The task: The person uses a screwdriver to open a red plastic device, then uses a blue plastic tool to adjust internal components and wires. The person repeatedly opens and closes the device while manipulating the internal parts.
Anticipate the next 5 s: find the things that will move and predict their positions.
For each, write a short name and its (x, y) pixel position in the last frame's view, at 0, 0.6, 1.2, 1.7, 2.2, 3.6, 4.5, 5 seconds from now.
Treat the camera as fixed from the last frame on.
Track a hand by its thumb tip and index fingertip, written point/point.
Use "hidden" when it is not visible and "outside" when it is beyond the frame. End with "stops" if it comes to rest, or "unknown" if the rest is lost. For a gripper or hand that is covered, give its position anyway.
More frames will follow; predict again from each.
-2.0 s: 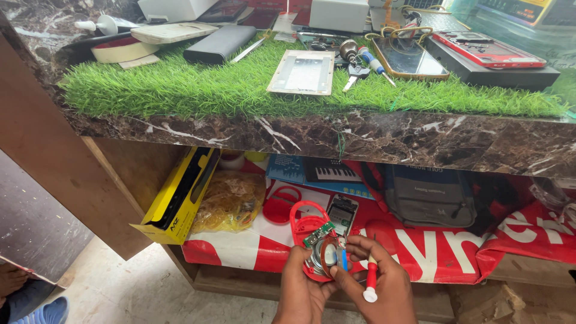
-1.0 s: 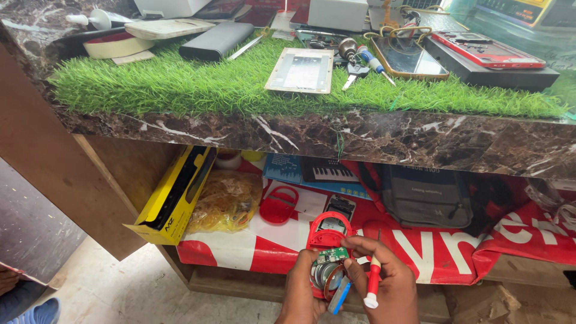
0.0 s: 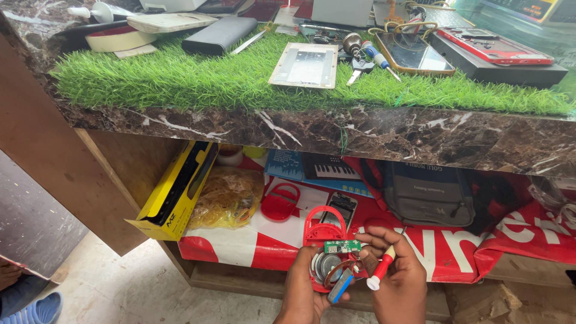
red plastic mini speaker with exposed internals: (327, 253) (316, 245) (317, 247) (314, 247) (306, 246) (298, 243) (305, 248) (310, 250)
red screwdriver with white cap: (383, 265) (366, 263) (357, 266) (366, 259) (380, 264) (361, 268) (387, 260) (392, 259)
left hand: (310, 246)/(338, 248) (310, 247)/(318, 239) (299, 239)/(325, 239) (295, 240)/(326, 235) (289, 238)/(321, 233) (305, 241)/(312, 232) (289, 239)/(321, 234) (293, 240)/(324, 238)
right hand: (363, 252)/(369, 230) (331, 268)/(358, 229) (328, 275)/(353, 227) (342, 267)/(352, 232) (361, 246)/(352, 239) (331, 275)/(343, 238) (362, 255)/(365, 233) (369, 246)/(370, 238)

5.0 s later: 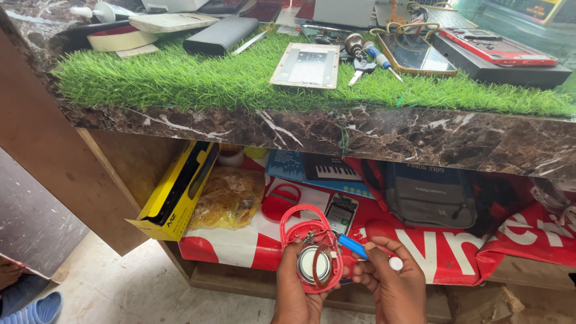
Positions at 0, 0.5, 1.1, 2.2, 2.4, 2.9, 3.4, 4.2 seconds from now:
red plastic mini speaker with exposed internals: (311, 250) (294, 245) (298, 246) (304, 248) (304, 247) (304, 247) (296, 246) (308, 246)
red screwdriver with white cap: (393, 260) (368, 265) (349, 284) (388, 262) (383, 261) (369, 261) stops
left hand: (294, 240)/(325, 239) (277, 238)/(300, 230) (283, 241)/(316, 242) (286, 238)/(311, 233) (285, 239)/(311, 232) (285, 239)/(308, 232) (280, 241)/(305, 234) (299, 246)/(318, 238)
right hand: (371, 247)/(372, 239) (336, 262)/(346, 243) (312, 288)/(330, 257) (358, 249)/(368, 238) (354, 254)/(365, 237) (331, 278)/(353, 225) (326, 279)/(349, 228) (330, 274)/(355, 225)

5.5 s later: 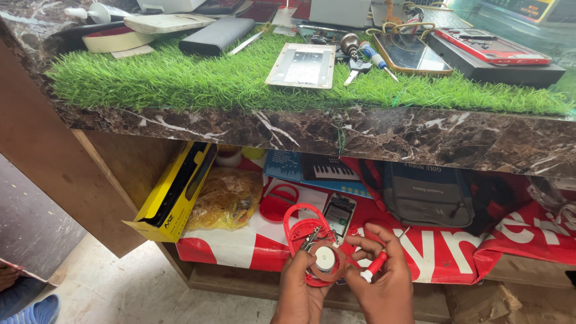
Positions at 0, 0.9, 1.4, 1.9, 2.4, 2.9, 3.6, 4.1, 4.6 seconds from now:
red plastic mini speaker with exposed internals: (315, 247) (319, 250) (316, 248) (318, 248) (324, 251) (327, 255) (336, 271) (335, 272) (331, 264)
red screwdriver with white cap: (378, 262) (386, 259) (384, 261) (383, 262) (385, 263) (395, 260) (370, 265) (378, 262) (375, 260)
left hand: (307, 253)/(325, 240) (308, 249)/(331, 243) (308, 246)/(317, 239) (317, 245)/(327, 244) (323, 251)/(331, 245) (328, 251)/(329, 249) (316, 248)/(338, 273) (310, 248)/(331, 259) (318, 247)/(330, 253)
right hand: (344, 267)/(366, 225) (359, 259)/(369, 236) (350, 255)/(365, 237) (348, 259)/(363, 242) (352, 256)/(364, 242) (364, 250)/(377, 237) (346, 261)/(355, 243) (350, 262)/(356, 245) (346, 260)/(354, 241)

